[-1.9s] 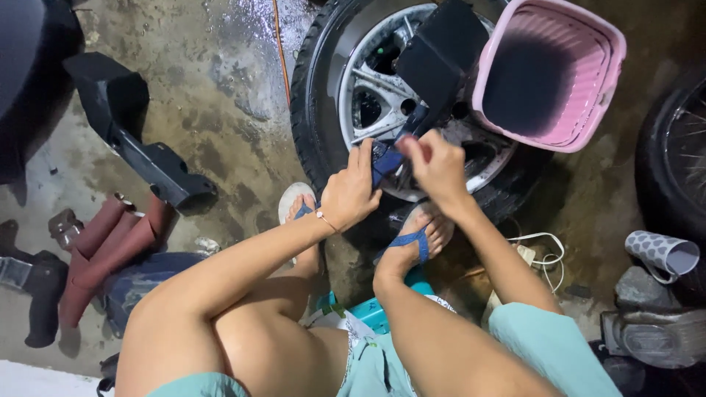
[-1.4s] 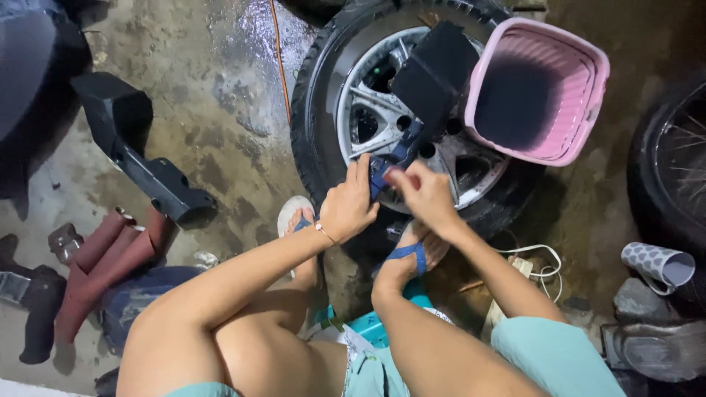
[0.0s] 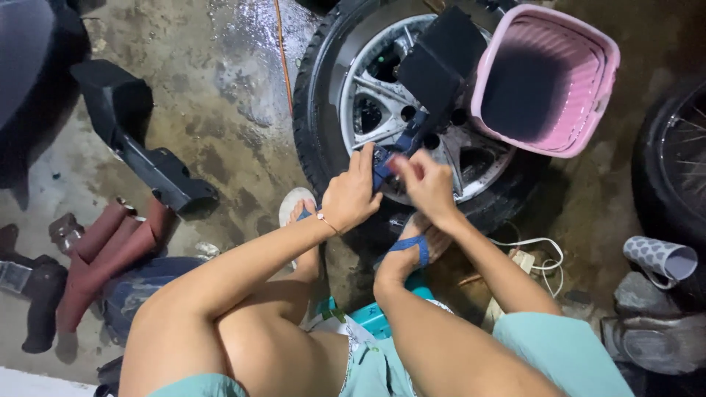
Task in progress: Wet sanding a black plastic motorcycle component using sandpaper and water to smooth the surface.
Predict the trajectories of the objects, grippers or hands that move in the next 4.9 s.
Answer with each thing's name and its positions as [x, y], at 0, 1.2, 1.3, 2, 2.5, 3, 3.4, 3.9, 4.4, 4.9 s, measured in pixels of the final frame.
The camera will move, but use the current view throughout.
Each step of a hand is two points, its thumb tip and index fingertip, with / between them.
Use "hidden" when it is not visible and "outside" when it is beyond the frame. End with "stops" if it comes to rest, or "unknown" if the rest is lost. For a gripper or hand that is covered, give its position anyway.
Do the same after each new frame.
folded reddish-brown sandpaper: [397, 164] [390, 170] [415, 167] [410, 153] [409, 147] [410, 143] [390, 165] [391, 168] [390, 166] [400, 154]
right hand: [393, 161]/[406, 175] [390, 168]/[400, 178] [413, 152]/[412, 164] [414, 166]/[397, 151] [416, 160]/[399, 147] [424, 158]/[406, 144] [401, 174]/[382, 168] [406, 183]/[382, 171] [407, 184]/[381, 170] [419, 170]/[397, 155]

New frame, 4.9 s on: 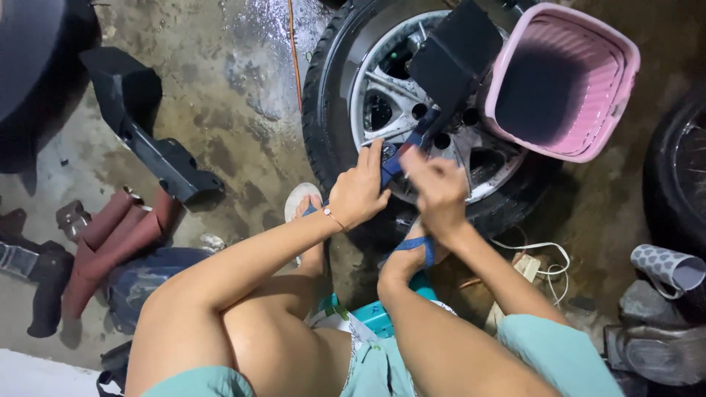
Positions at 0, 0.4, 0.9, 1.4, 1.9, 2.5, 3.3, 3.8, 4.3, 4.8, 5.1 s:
folded reddish-brown sandpaper: [408, 153] [398, 161] [387, 172] [419, 151] [431, 151] [427, 164] [427, 151] [429, 147] [419, 149] [415, 158] [430, 140]
right hand: [427, 170]/[405, 155] [421, 179]/[399, 164] [405, 187]/[384, 174] [424, 158]/[416, 148] [433, 153]/[434, 145] [412, 175]/[424, 166] [429, 167]/[428, 161] [423, 155]/[424, 148] [390, 182]/[390, 157] [390, 195]/[389, 164] [394, 180]/[400, 145]

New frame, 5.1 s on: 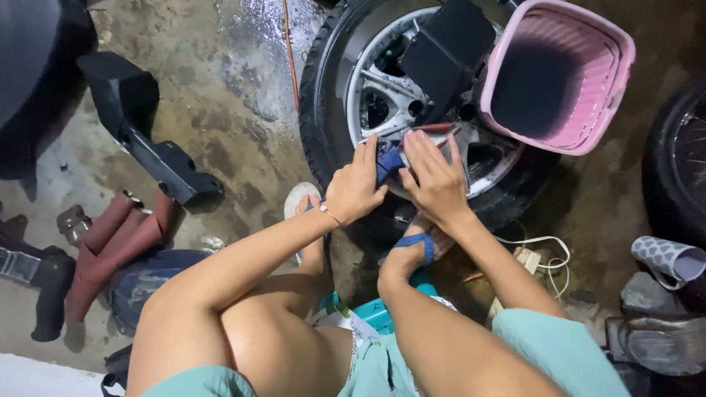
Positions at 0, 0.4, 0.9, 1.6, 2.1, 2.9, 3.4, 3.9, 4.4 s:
folded reddish-brown sandpaper: [428, 137] [424, 144] [414, 151] [409, 155] [400, 166] [413, 151] [422, 136] [402, 162] [398, 168]
left hand: [383, 187]/[372, 135] [385, 186]/[374, 133] [382, 187]/[373, 134] [380, 187]/[371, 134] [379, 188]/[370, 138] [383, 188]/[346, 194] [383, 188]/[347, 189] stops
right hand: [392, 177]/[398, 142] [386, 178]/[390, 147] [395, 175]/[383, 157] [409, 162]/[395, 146] [395, 177]/[382, 162] [409, 160]/[398, 144] [415, 149]/[406, 132] [404, 170]/[389, 156] [395, 176]/[379, 162]

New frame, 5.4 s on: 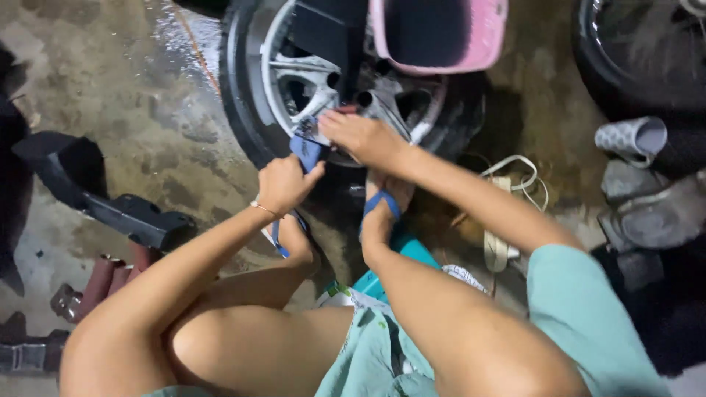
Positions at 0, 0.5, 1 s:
folded reddish-brown sandpaper: [340, 117] [362, 110] [379, 101]
black plastic motorcycle part with a bluish narrow end: [334, 57] [354, 60] [347, 57]
left hand: [324, 166]/[295, 177] [330, 164]/[306, 168] [324, 164]/[302, 167]
right hand: [330, 135]/[318, 121] [374, 126]/[365, 118] [382, 103]/[376, 98]

